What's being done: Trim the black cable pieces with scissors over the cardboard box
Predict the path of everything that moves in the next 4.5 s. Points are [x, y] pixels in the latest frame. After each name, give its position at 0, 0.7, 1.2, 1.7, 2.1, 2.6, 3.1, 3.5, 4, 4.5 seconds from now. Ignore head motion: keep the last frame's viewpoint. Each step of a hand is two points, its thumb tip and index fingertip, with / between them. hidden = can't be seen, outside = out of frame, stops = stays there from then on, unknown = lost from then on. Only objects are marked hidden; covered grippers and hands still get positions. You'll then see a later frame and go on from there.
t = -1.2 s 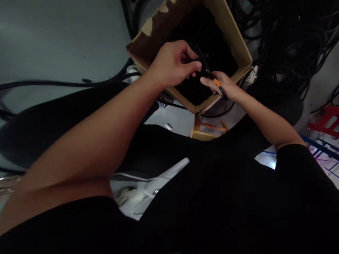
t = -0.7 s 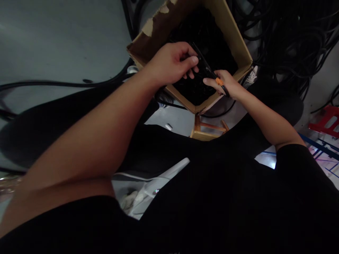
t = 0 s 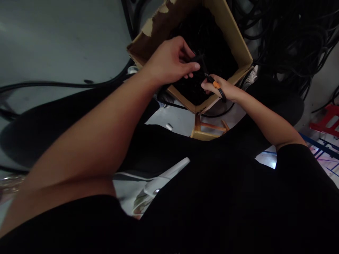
long black cable: [193, 60] [194, 64] [194, 63] [193, 62] [191, 60] [189, 58] [188, 57] [197, 71] [190, 63] [191, 62]
left hand: [194, 68]/[191, 57] [197, 72]/[192, 61] [198, 70]/[195, 64] [197, 71]/[193, 64] [196, 68]/[192, 62] [194, 66]/[192, 62] [194, 63]/[196, 66] [197, 69]/[198, 75] [195, 71]/[196, 67] [196, 66]/[199, 70]
right hand: [192, 86]/[204, 86] [188, 78]/[207, 85] [187, 82]/[205, 84] [188, 82]/[207, 85] [189, 84]/[209, 83] [192, 83]/[211, 83] [194, 86]/[211, 82] [199, 91]/[210, 83] [197, 85]/[211, 82] [195, 82]/[211, 83]

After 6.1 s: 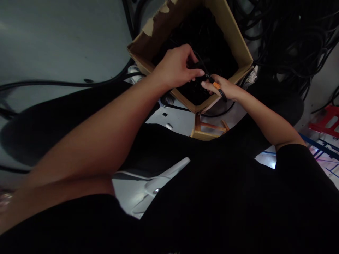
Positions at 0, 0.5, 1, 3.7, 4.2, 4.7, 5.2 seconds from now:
black scissors with orange trim: [210, 78] [211, 76] [213, 76] hidden hidden [324, 103] [248, 45]
long black cable: [195, 66] [192, 60] [193, 64] hidden hidden outside [187, 14]
left hand: [199, 74]/[196, 66] [202, 67]/[192, 62] [213, 65]/[196, 67] unknown

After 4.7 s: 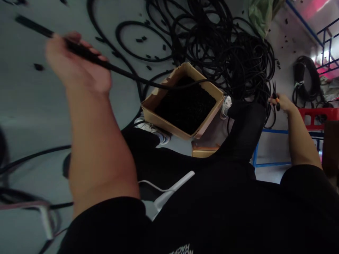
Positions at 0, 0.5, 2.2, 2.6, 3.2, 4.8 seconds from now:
black scissors with orange trim: [275, 99] [212, 82] [200, 104] [199, 105] [198, 106] [199, 102]
long black cable: [82, 52] [175, 77] [185, 96] [188, 98] [190, 100] [186, 96]
left hand: [49, 26]/[82, 39] [180, 65]/[180, 74] [184, 99]/[184, 103] [188, 102]/[184, 105] [192, 101]/[187, 105] [197, 87]/[186, 85]
right hand: [269, 101]/[270, 101] [195, 88]/[201, 86] [193, 115]/[197, 108] unknown

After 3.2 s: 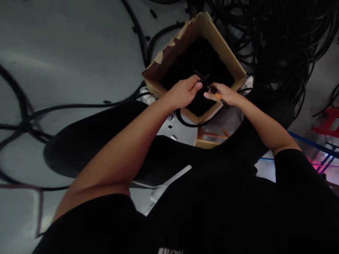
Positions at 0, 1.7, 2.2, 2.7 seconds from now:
black scissors with orange trim: [212, 90] [214, 87] [209, 74] [217, 62]
long black cable: [202, 81] [198, 76] [198, 49] [193, 43]
left hand: [205, 82]/[198, 86] [214, 66]/[200, 60] [209, 63]/[199, 64] [205, 58]/[202, 60]
right hand: [197, 97]/[211, 94] [194, 93]/[206, 91] [188, 72]/[201, 79] [190, 64]/[207, 68]

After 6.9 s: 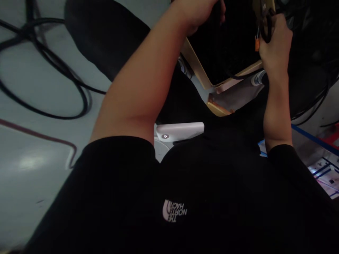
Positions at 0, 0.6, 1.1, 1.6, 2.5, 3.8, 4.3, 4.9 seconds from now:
black scissors with orange trim: [263, 21] [264, 35] [253, 38] [247, 32] [254, 1] hidden [249, 45] [244, 50]
long black cable: [216, 21] outside outside [219, 5] outside [236, 28] [237, 40] [229, 38]
left hand: outside/[222, 5] outside [222, 7]/[223, 5] [222, 14]/[222, 22] [221, 20]/[220, 15] [232, 29]/[232, 41] [226, 42]/[229, 46] [225, 42]/[230, 37]
right hand: [225, 34]/[235, 34] [260, 49]/[276, 38] [248, 50]/[261, 43] [243, 46]/[255, 35] [242, 15]/[260, 2] unknown

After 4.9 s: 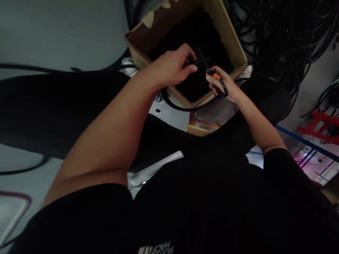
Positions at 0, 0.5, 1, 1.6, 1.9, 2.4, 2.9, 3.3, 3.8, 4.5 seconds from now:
black scissors with orange trim: [211, 73] [213, 73] [210, 70] [209, 71] [210, 72] [209, 71] [200, 70] [208, 62] [210, 75] [212, 74]
long black cable: [194, 62] [183, 44] [197, 61] [195, 61] [198, 64] [189, 55] [180, 40] [182, 38] [195, 60] [193, 62]
left hand: [191, 67]/[196, 60] [188, 53]/[188, 53] [198, 67]/[198, 64] [193, 62]/[195, 62] [199, 68]/[199, 71] [204, 60]/[198, 65] [197, 39]/[197, 44] [193, 48]/[189, 41] [197, 67]/[193, 71] [202, 68]/[201, 69]
right hand: [193, 70]/[207, 75] [197, 72]/[208, 76] [191, 68]/[200, 71] [190, 65]/[204, 76] [188, 71]/[204, 75] [190, 70]/[200, 74] [193, 78]/[200, 71] [193, 75]/[205, 68] [204, 88]/[208, 79] [193, 78]/[210, 81]

